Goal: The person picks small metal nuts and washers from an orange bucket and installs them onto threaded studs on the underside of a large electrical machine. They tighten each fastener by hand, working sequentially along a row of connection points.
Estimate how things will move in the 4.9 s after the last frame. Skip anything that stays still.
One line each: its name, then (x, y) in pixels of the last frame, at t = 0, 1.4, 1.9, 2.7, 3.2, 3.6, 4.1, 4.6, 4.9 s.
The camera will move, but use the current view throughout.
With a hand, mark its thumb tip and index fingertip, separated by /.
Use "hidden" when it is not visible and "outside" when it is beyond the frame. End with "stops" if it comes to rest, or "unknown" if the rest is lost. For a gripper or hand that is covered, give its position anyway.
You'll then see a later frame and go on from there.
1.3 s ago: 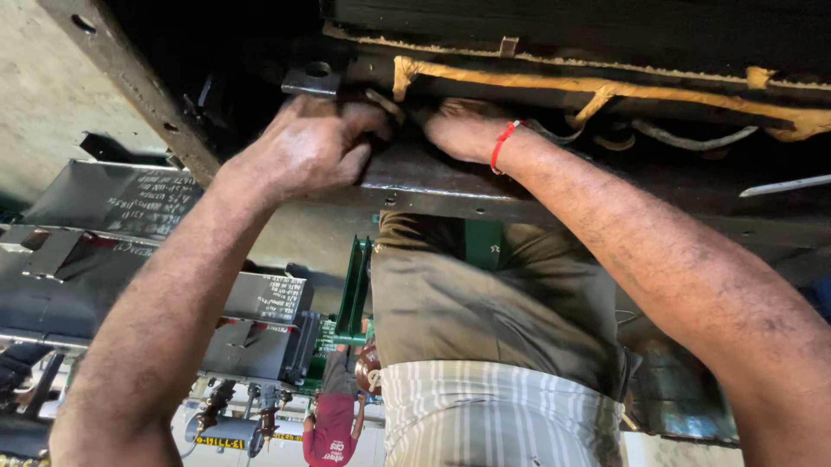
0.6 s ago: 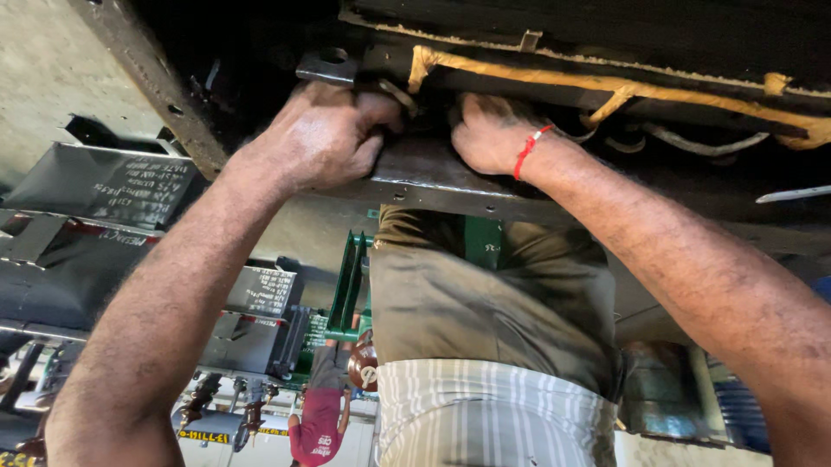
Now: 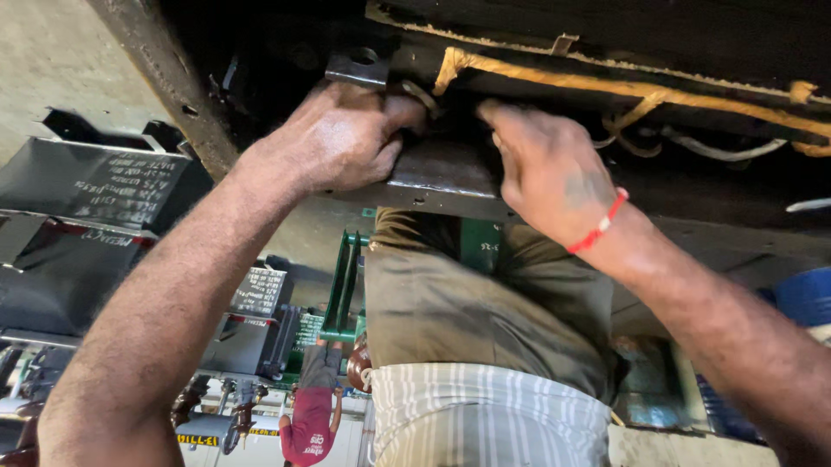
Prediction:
left hand: (394, 143)/(416, 121) (396, 138)/(415, 118) (391, 140)/(409, 142) (416, 118)/(429, 107) (414, 127)/(439, 116) (414, 131)/(448, 112) (420, 128)/(446, 127) (418, 131)/(443, 134) (402, 140)/(427, 144)
right hand: (505, 144)/(490, 115) (459, 140)/(461, 100) (453, 148)/(446, 117) (453, 130)/(438, 111) (469, 138)/(454, 95) (474, 144)/(461, 112) (461, 148)/(455, 121) (464, 148)/(462, 125) (453, 149)/(451, 112)

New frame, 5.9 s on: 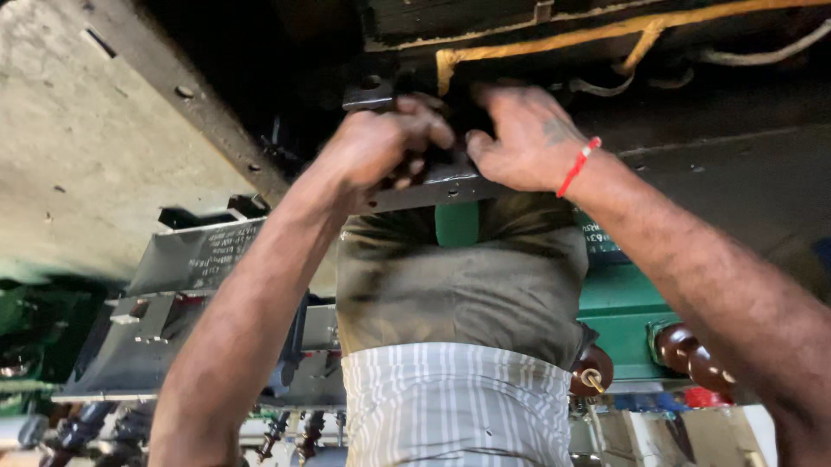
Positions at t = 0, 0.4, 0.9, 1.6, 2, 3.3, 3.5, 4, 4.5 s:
left hand: (428, 137)/(441, 145) (440, 134)/(451, 143) (438, 136)/(444, 138) (447, 147)/(456, 151) (449, 139)/(457, 146) (450, 144)/(459, 154) (447, 147)/(456, 155) (445, 157)/(454, 167) (443, 158)/(452, 167)

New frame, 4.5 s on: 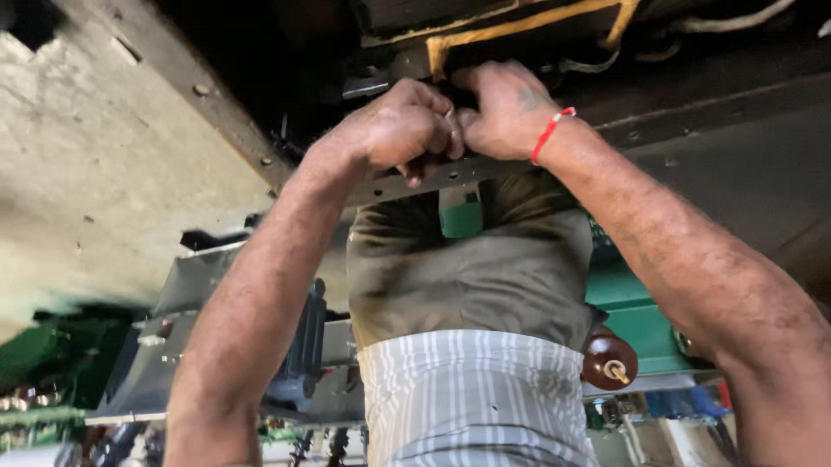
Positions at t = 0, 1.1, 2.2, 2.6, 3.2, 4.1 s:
left hand: (442, 146)/(452, 154) (451, 137)/(455, 149) (444, 136)/(454, 147) (455, 135)/(455, 147) (447, 130)/(449, 137) (443, 122)/(445, 131)
right hand: (461, 119)/(459, 85) (453, 118)/(453, 97) (443, 121)/(439, 94) (447, 107)/(449, 79) (436, 111)/(442, 77) (439, 106)/(437, 80)

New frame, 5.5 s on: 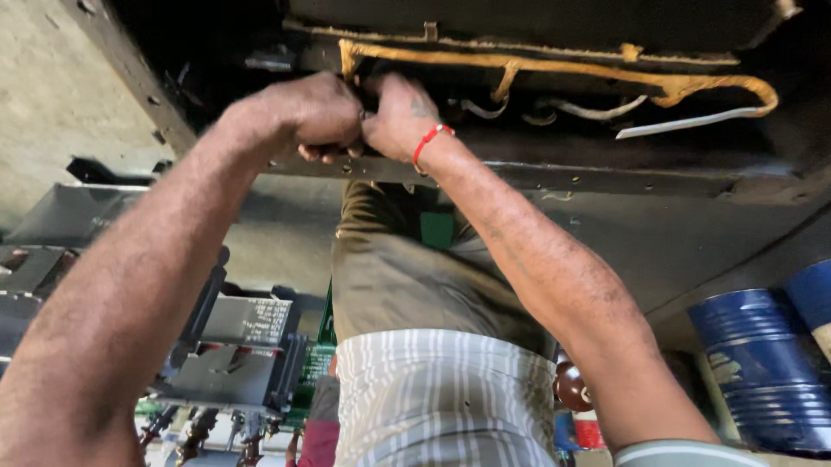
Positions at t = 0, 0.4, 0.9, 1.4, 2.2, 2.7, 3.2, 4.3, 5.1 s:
handful of metal nuts and washers: hidden hidden (388, 141) (414, 195) (364, 190) hidden hidden hidden hidden
brass hex nut: hidden hidden hidden (435, 212) (431, 229) (495, 173) hidden hidden hidden
left hand: (349, 136)/(351, 151) (359, 140)/(358, 149) (336, 67)/(436, 72) (362, 124)/(467, 139) (322, 127)/(417, 144) (403, 127)/(415, 112) (422, 142)/(420, 120) (455, 127)/(459, 116) (443, 129)/(452, 121)
right hand: (358, 118)/(363, 83) (357, 109)/(371, 85) (439, 201)/(453, 176) (453, 203)/(479, 162) (442, 241)/(466, 197) (500, 180)/(501, 158) (466, 148)/(468, 112) (472, 115)/(486, 105) (469, 116)/(483, 110)

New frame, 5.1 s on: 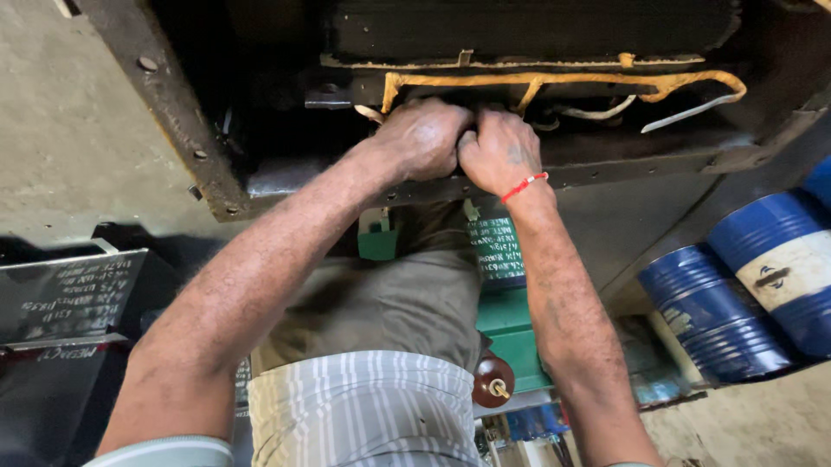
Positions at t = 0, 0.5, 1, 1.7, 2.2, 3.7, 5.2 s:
left hand: (456, 146)/(460, 137) (453, 147)/(454, 139) (453, 156)/(456, 144) (454, 184)/(455, 172) (443, 224)/(447, 210) (384, 218)/(394, 205) (456, 144)/(455, 142)
right hand: (472, 131)/(480, 124) (472, 131)/(473, 126) (495, 131)/(495, 135) (499, 139)/(498, 142) (498, 136)/(485, 142) (532, 113)/(516, 128) (474, 116)/(467, 136)

